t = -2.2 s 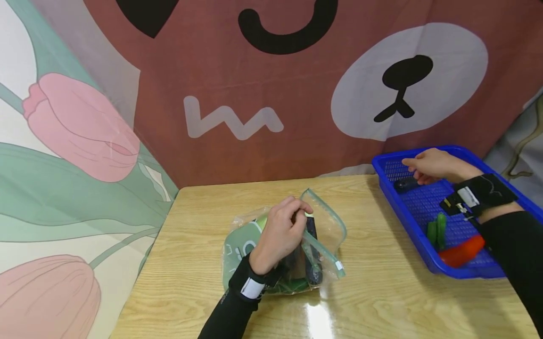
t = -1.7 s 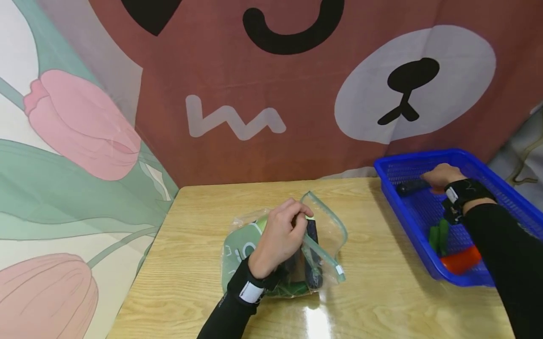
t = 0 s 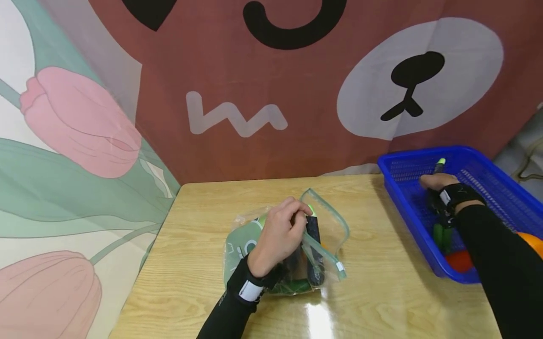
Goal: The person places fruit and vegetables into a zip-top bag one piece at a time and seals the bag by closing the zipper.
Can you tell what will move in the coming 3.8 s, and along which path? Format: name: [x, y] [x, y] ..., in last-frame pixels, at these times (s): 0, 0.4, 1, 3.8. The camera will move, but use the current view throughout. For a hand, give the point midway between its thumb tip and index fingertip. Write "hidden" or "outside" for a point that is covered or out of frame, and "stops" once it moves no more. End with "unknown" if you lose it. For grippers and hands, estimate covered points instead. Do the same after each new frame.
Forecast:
dark eggplant with light green tip: hidden hidden [408, 176] [322, 238]
left hand: [309, 214] [308, 211] [306, 211] [312, 202]

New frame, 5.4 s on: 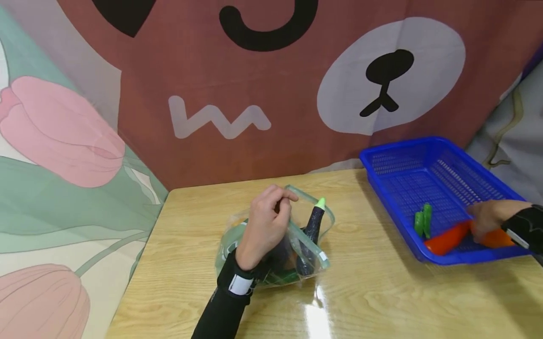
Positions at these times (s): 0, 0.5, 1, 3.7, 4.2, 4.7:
left hand: [293, 199] [293, 199] [290, 198] [293, 194] [292, 192] [285, 190]

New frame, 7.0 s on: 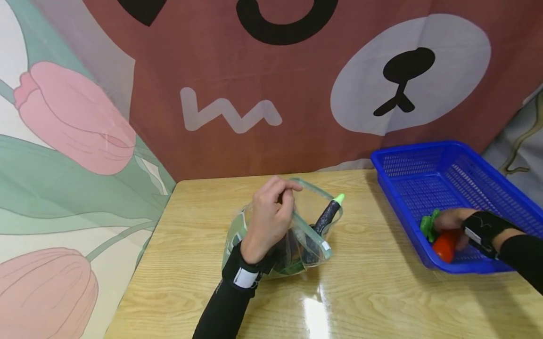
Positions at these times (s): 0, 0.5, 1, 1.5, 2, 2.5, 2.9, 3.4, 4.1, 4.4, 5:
red-orange carrot: hidden hidden [453, 204] [434, 188] [390, 180] [333, 184] [315, 196] [302, 212] [294, 211] [295, 200] [286, 203]

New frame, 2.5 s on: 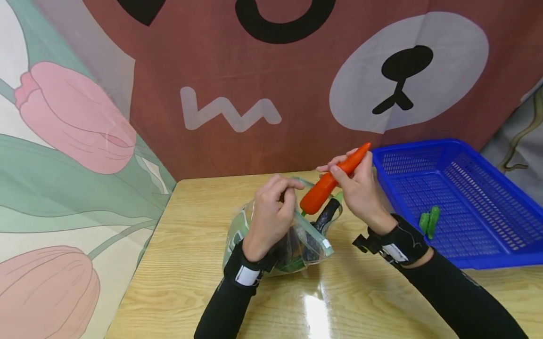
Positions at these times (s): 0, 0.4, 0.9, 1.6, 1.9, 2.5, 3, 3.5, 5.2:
red-orange carrot: [332, 181] [314, 194] [301, 209] [294, 209] [295, 198] [285, 200] [287, 200] [293, 200] [305, 211]
right hand: [342, 160] [313, 183] [298, 210] [300, 214] [299, 202] [288, 201] [290, 207] [306, 208] [423, 223]

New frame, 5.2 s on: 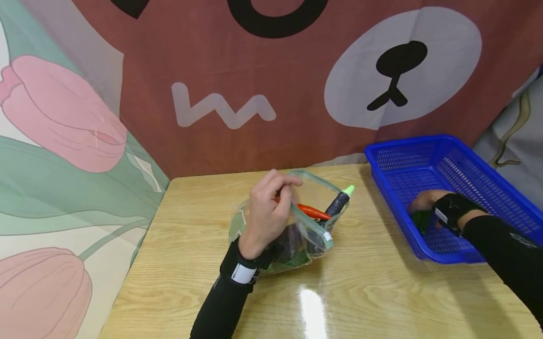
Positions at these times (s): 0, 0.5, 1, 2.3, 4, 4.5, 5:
clear zip-top bag with green print: [287, 226] [286, 226] [286, 226] [288, 228] [281, 230] [294, 227] [302, 211]
dark eggplant with light green tip: [330, 215] [330, 215] [330, 215] [330, 215] hidden [332, 213] [323, 198]
round orange fruit: hidden hidden hidden hidden hidden [268, 228] [274, 204]
red-orange carrot: [300, 208] [300, 208] [300, 208] [300, 208] hidden [298, 208] [314, 197]
bunch of green chili peppers: [422, 219] [421, 220] [421, 215] [355, 183] hidden [313, 222] [287, 197]
left hand: [297, 184] [298, 184] [298, 184] [300, 184] [285, 178] [278, 177] [251, 167]
right hand: [417, 219] [416, 215] [417, 207] [358, 167] [287, 210] [341, 193] [352, 167]

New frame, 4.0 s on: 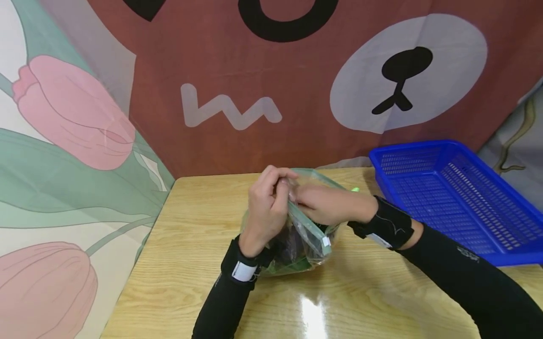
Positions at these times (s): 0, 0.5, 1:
clear zip-top bag with green print: [288, 229] [301, 227] [309, 210]
dark eggplant with light green tip: hidden [339, 214] [331, 198]
round orange fruit: hidden [275, 227] [283, 203]
red-orange carrot: hidden [304, 209] [322, 197]
bunch of green chili peppers: hidden [320, 221] [296, 194]
left hand: [293, 178] [286, 177] [260, 167]
right hand: [294, 210] [346, 195] [359, 168]

